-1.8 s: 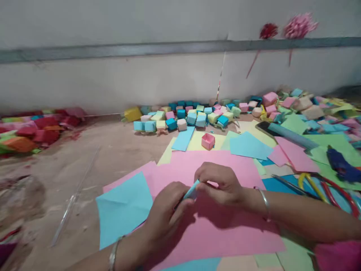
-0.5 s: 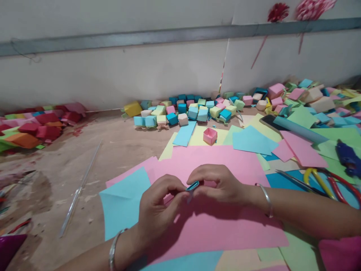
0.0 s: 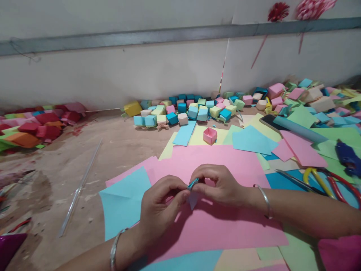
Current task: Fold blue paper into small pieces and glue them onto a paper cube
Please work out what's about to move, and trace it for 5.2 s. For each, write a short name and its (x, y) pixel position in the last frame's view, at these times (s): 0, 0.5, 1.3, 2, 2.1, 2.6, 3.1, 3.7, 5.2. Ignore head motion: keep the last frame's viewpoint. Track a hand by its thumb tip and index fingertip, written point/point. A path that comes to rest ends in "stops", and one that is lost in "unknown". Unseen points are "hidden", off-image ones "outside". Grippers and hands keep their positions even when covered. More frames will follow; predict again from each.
small folded light blue paper: (193, 191) (195, 194) (192, 194) (198, 206) (195, 202) (190, 191) (187, 150) (185, 172) (191, 181)
left hand: (187, 191)/(187, 195) (187, 190)/(187, 193) (184, 187)/(188, 190) (188, 185)/(188, 191) (187, 186)/(187, 190) (189, 186)/(186, 187) (179, 172)/(176, 162) (183, 179)/(188, 181) (186, 187)/(194, 192)
right hand: (194, 187)/(192, 189) (193, 188)/(196, 190) (194, 188)/(192, 191) (194, 184)/(195, 191) (193, 185)/(195, 190) (196, 179)/(191, 179) (201, 159)/(202, 160) (207, 169)/(198, 169) (202, 181)/(197, 190)

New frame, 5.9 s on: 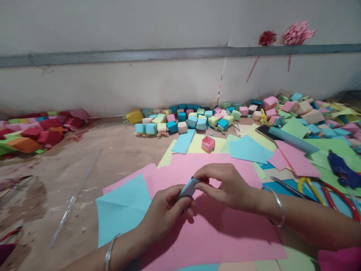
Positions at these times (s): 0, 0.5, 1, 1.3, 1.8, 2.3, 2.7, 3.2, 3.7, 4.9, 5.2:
small folded light blue paper: (188, 189) (187, 186) (188, 191) (186, 196) (187, 197) (187, 200) (187, 201) (188, 200) (186, 189) (188, 195) (191, 188)
left hand: (192, 198)/(194, 204) (183, 197)/(192, 195) (183, 195)/(186, 187) (182, 194)/(184, 195) (185, 196)/(188, 195) (184, 195)/(186, 197) (185, 197)/(187, 198) (188, 190)/(190, 182) (189, 188)/(187, 178) (184, 201)/(190, 202) (184, 196)/(188, 196)
right hand: (198, 184)/(195, 185) (192, 188)/(191, 193) (195, 194)/(190, 198) (193, 197)/(187, 200) (192, 198)/(194, 202) (192, 196)/(194, 200) (192, 195)/(196, 202) (194, 185)/(196, 190) (196, 173)/(195, 175) (194, 198)/(200, 203) (201, 187)/(209, 193)

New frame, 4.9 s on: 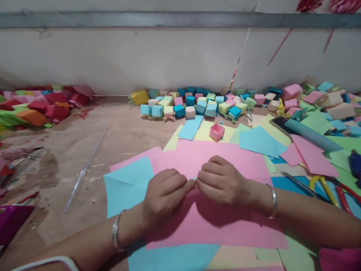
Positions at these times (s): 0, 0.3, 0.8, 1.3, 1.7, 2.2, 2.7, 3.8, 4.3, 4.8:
small folded light blue paper: (195, 181) (196, 174) (197, 180) (196, 177) (200, 178) (201, 178) (201, 178) (194, 171) (198, 171) (191, 174)
left hand: (190, 186)/(196, 188) (189, 181)/(193, 181) (186, 190)/(189, 198) (187, 194)/(197, 191) (185, 196)/(193, 196) (192, 194)/(193, 196) (200, 197)/(198, 185) (183, 176)/(190, 168) (185, 175)/(191, 172) (186, 173)/(184, 168)
right hand: (201, 184)/(205, 189) (208, 174)/(215, 181) (210, 183)/(216, 190) (207, 194)/(199, 189) (225, 185)/(222, 192) (223, 192)/(221, 200) (216, 189)/(210, 183) (207, 169)/(205, 152) (207, 166)/(201, 149) (205, 167)/(201, 173)

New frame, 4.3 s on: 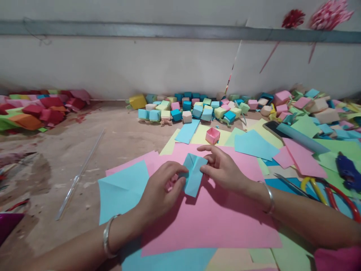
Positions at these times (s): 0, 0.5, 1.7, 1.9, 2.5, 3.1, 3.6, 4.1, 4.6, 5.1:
small folded light blue paper: (193, 174) (187, 177) (192, 175) (192, 173) (194, 174) (195, 174) (195, 174) (194, 178) (196, 181) (196, 178)
left hand: (181, 179)/(187, 175) (183, 176)/(180, 171) (188, 192)/(188, 193) (183, 190)/(188, 197) (187, 178)/(186, 183) (187, 176)/(185, 179) (186, 175)/(186, 167) (185, 179)/(191, 162) (187, 185)/(192, 189) (188, 186)/(192, 186)
right hand: (203, 169)/(197, 153) (201, 170)/(197, 176) (205, 181)/(206, 185) (205, 182)/(207, 187) (206, 176)/(211, 181) (209, 177)/(215, 183) (209, 177)/(214, 180) (205, 175)/(204, 173) (209, 185)/(210, 190) (211, 181)/(208, 186)

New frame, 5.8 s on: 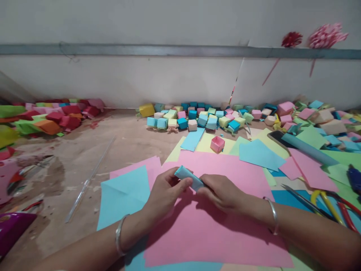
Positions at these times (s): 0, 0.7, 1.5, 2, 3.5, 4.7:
small folded light blue paper: (189, 178) (189, 180) (190, 179) (197, 191) (194, 199) (197, 210)
left hand: (195, 179)/(193, 181) (194, 181)/(193, 184) (194, 185)/(202, 193) (203, 197)/(208, 209) (196, 189)/(194, 196) (196, 189)/(193, 197)
right hand: (200, 189)/(204, 194) (200, 192)/(206, 200) (208, 183)/(199, 180) (203, 189)/(205, 190) (203, 193)/(205, 195) (201, 193)/(208, 201)

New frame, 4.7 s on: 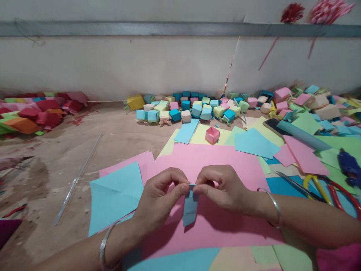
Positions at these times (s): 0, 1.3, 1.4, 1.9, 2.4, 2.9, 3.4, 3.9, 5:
small folded light blue paper: (191, 205) (182, 171) (181, 171) (188, 179) (188, 177) (189, 176) (194, 180) (190, 185) (193, 184)
left hand: (189, 184)/(186, 193) (186, 175)/(185, 176) (191, 181)/(189, 183) (185, 184)/(191, 187) (179, 184)/(193, 175) (181, 184)/(190, 180) (185, 186)/(191, 184) (197, 195)/(196, 202) (189, 186)/(192, 189)
right hand: (194, 187)/(202, 195) (198, 186)/(196, 186) (198, 189)/(196, 188) (198, 188)/(197, 173) (200, 180)/(196, 181) (205, 176)/(195, 181) (205, 176)/(203, 184) (202, 174)/(203, 167) (198, 181)/(198, 186)

